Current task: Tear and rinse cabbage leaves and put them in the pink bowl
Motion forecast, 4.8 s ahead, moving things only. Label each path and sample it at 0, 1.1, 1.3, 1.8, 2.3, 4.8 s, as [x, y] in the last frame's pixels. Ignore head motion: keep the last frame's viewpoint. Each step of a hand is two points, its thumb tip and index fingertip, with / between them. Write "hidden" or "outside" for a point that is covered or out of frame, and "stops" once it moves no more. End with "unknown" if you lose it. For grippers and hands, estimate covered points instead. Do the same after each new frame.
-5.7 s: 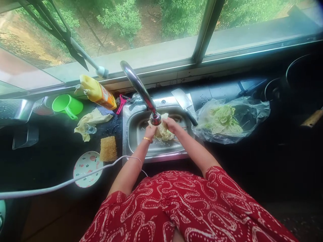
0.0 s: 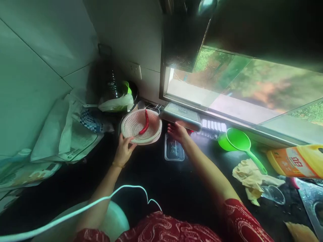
pink colander bowl: [142, 130] [145, 154] [143, 155] [207, 199] outside outside
small white mesh basket: [140, 125] [152, 108] [152, 108] [152, 108] hidden hidden
red chili pepper: [146, 123] [153, 107] [153, 107] [153, 107] hidden hidden
left hand: [136, 143]/[135, 139] [144, 132]/[140, 121] [138, 154]/[135, 142] [190, 174]/[188, 159] outside outside
right hand: [175, 123]/[172, 123] [162, 148]/[165, 144] [159, 160]/[160, 155] [248, 211]/[243, 202] outside outside

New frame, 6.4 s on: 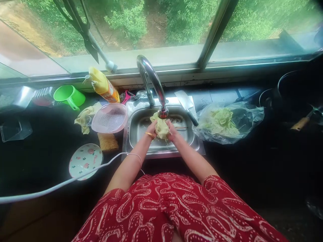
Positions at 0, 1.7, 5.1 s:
left hand: [160, 119]/[162, 121] [150, 115]/[150, 122] [167, 128]/[164, 128]
right hand: [164, 120]/[160, 122] [164, 135]/[164, 133] [161, 120]/[161, 123]

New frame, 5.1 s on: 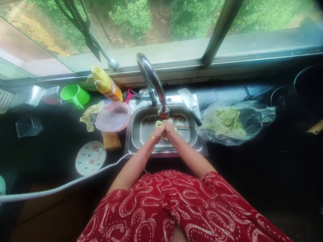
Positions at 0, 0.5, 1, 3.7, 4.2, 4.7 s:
crinkled pale cabbage leaf: [164, 128] [160, 128] [163, 130] [120, 122] stops
left hand: [168, 127]/[166, 127] [158, 120]/[157, 121] [161, 122]/[160, 124] [162, 122]/[159, 119] [166, 130]/[163, 116] [166, 124]/[165, 123]
right hand: [163, 119]/[163, 122] [157, 130]/[157, 130] [165, 123]/[166, 125] [168, 127]/[159, 134] unknown

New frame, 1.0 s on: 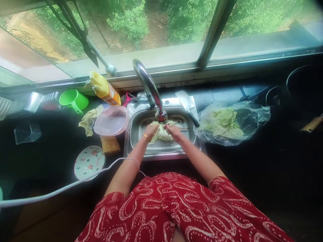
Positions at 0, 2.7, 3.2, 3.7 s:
crinkled pale cabbage leaf: [161, 132] [119, 125] stops
left hand: [160, 125]/[159, 126] [161, 124]/[158, 121] [165, 132]/[162, 119] [165, 126]/[164, 125]
right hand: [164, 125]/[165, 127] [167, 129]/[158, 137] unknown

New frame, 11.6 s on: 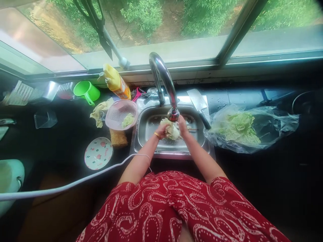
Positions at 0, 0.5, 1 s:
broad pale cabbage leaf: [171, 129] [164, 130] [171, 130]
torn cabbage piece: hidden [136, 111] [129, 118]
left hand: [173, 126]/[172, 125] [141, 113]/[138, 110] [138, 123]/[138, 123]
right hand: [175, 116]/[173, 115] [167, 135]/[171, 123] [175, 127]/[173, 125]

